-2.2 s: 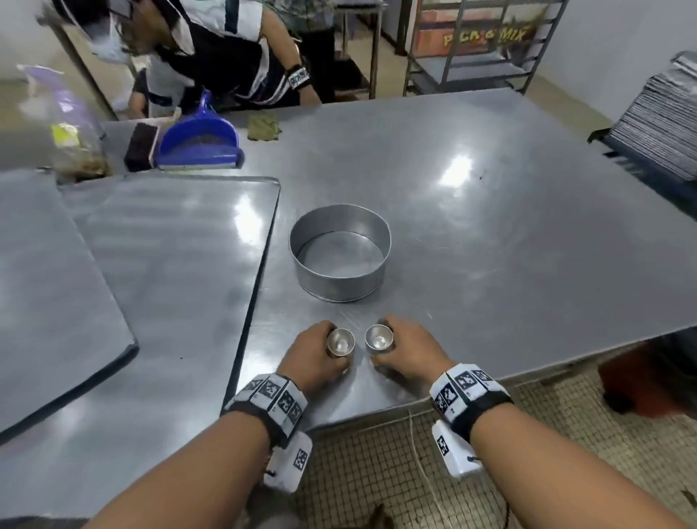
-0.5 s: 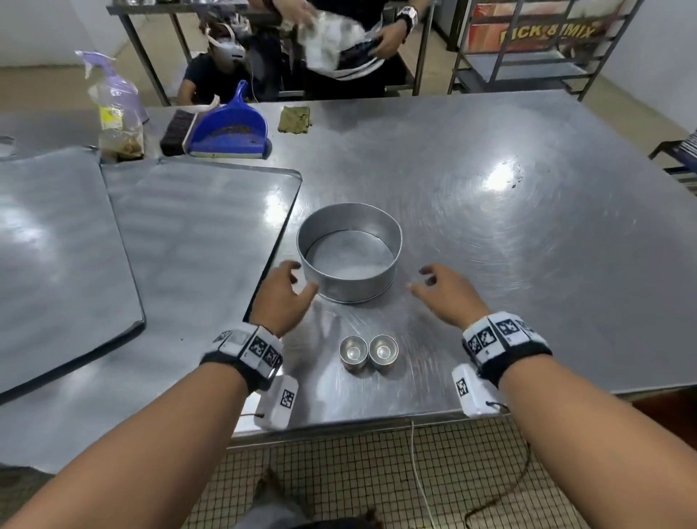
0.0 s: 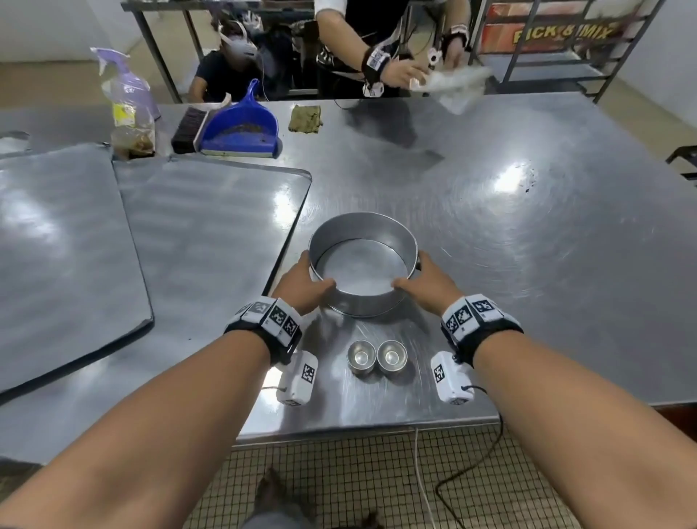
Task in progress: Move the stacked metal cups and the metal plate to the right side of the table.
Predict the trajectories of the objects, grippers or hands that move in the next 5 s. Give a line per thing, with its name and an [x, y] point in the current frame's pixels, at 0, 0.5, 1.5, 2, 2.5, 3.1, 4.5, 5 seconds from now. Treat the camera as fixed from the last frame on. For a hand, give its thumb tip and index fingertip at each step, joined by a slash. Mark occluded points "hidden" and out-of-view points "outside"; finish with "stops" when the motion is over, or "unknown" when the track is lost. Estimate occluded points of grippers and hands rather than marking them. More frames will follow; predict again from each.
round metal pan: [363, 264] [376, 284] [334, 286] stops
flat metal tray: [65, 262] [65, 262] [65, 262] [62, 282] [58, 283] [51, 287] [204, 278] [206, 281]
left hand: [335, 282]/[322, 260] [343, 302]/[317, 270] outside outside outside outside [36, 296]/[39, 285] [40, 303]/[37, 298]
right hand: [392, 283]/[408, 256] [409, 300]/[436, 268] [83, 279]/[118, 260] [110, 279]/[146, 254] [111, 274]/[137, 268] [80, 285]/[116, 269] [199, 333]/[245, 325] [202, 339]/[240, 330]

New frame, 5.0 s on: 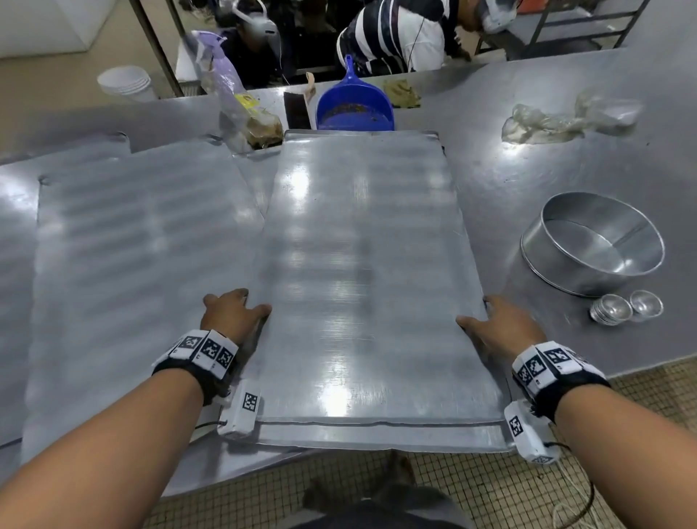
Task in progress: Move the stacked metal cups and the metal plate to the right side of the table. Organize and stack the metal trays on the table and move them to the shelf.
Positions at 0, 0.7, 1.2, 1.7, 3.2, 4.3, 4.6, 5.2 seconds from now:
flat metal tray: [368, 267] [370, 266] [376, 282] [402, 313] [407, 320] [453, 401] [451, 393] [380, 363]
left hand: [268, 305]/[250, 302] [279, 316]/[268, 299] [343, 411]/[326, 381] [356, 457]/[339, 444] [312, 421]/[285, 410] [336, 513]/[319, 511] [329, 497]/[316, 494] outside
right hand: [463, 316]/[482, 303] [475, 318]/[489, 314] [422, 409]/[438, 395] [444, 459]/[451, 445] [520, 384]/[536, 362] [583, 422]/[580, 433] [581, 419]/[579, 422] [579, 362]/[561, 349]

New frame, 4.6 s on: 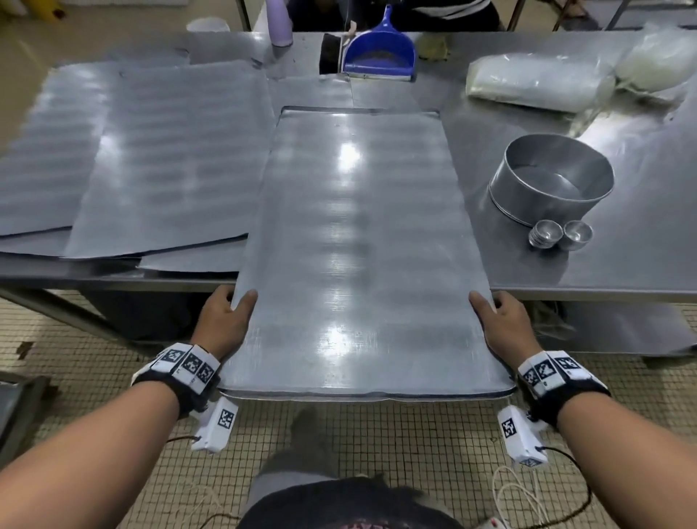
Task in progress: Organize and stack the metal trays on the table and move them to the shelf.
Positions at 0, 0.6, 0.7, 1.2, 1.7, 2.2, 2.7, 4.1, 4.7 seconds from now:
flat metal tray: [363, 240] [269, 143] [203, 103] outside outside outside outside outside outside
left hand: [255, 290]/[248, 292] [135, 245]/[135, 250] [67, 227]/[72, 235] outside outside outside outside outside outside
right hand: [472, 293]/[475, 302] [434, 189]/[440, 198] [398, 152]/[408, 161] [9, 44]/[54, 61] outside outside outside outside outside

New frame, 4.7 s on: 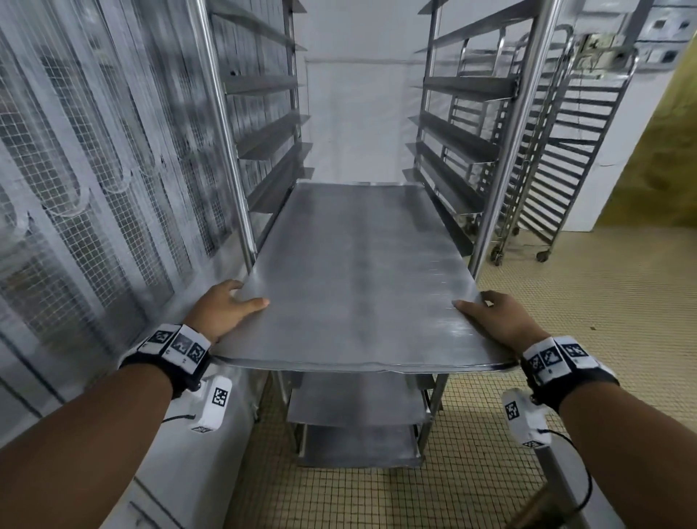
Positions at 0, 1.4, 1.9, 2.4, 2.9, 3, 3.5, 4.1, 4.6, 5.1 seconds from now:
flat metal tray: [362, 267] [363, 234] [365, 202] [354, 196] [348, 203] [348, 203] hidden hidden hidden hidden
left hand: [270, 299]/[251, 290] [339, 300]/[332, 291] [342, 256]/[337, 256] [337, 251]/[335, 243] [431, 308]/[433, 297] [473, 334]/[476, 329] outside outside outside outside
right hand: [454, 302]/[469, 306] [391, 301]/[389, 294] [389, 257]/[385, 256] [387, 252]/[386, 242] [473, 323]/[471, 330] [524, 360]/[523, 368] outside unknown

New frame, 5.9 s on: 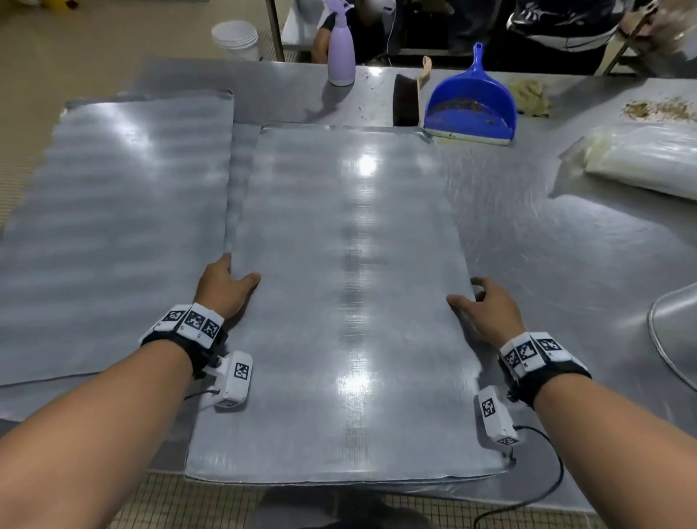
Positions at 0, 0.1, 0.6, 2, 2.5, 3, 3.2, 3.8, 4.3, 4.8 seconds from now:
flat metal tray: [348, 289] [350, 291] [353, 293] [361, 390] [410, 469] outside outside outside outside outside
left hand: [261, 274]/[245, 270] [261, 275]/[243, 279] [247, 302]/[236, 313] [279, 511]/[256, 473] outside outside outside outside outside outside
right hand: [450, 296]/[470, 283] [450, 297]/[467, 285] [459, 309]/[470, 306] [505, 491]/[511, 488] outside/[566, 491] outside outside outside/[597, 513] outside outside

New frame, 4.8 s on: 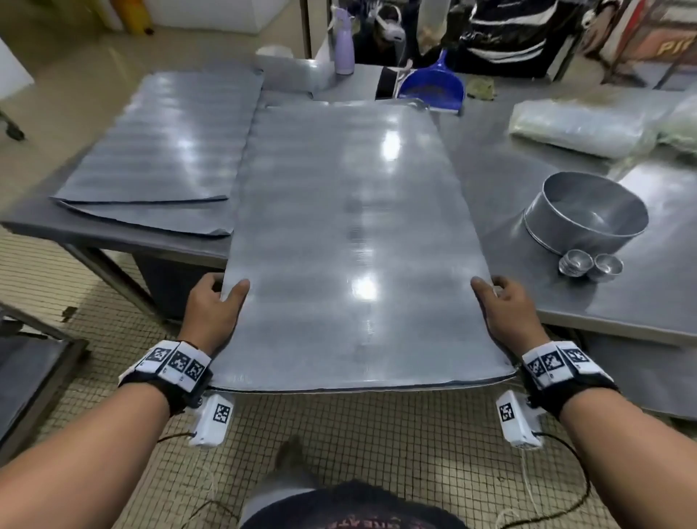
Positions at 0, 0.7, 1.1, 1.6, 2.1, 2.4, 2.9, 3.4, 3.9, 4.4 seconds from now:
flat metal tray: [357, 240] [66, 50] outside outside outside outside outside outside outside outside
left hand: [247, 281]/[237, 279] outside outside outside outside outside outside outside outside outside
right hand: [477, 278]/[480, 284] [271, 119]/[287, 112] [73, 75]/[92, 69] outside outside/[35, 229] outside outside outside outside outside

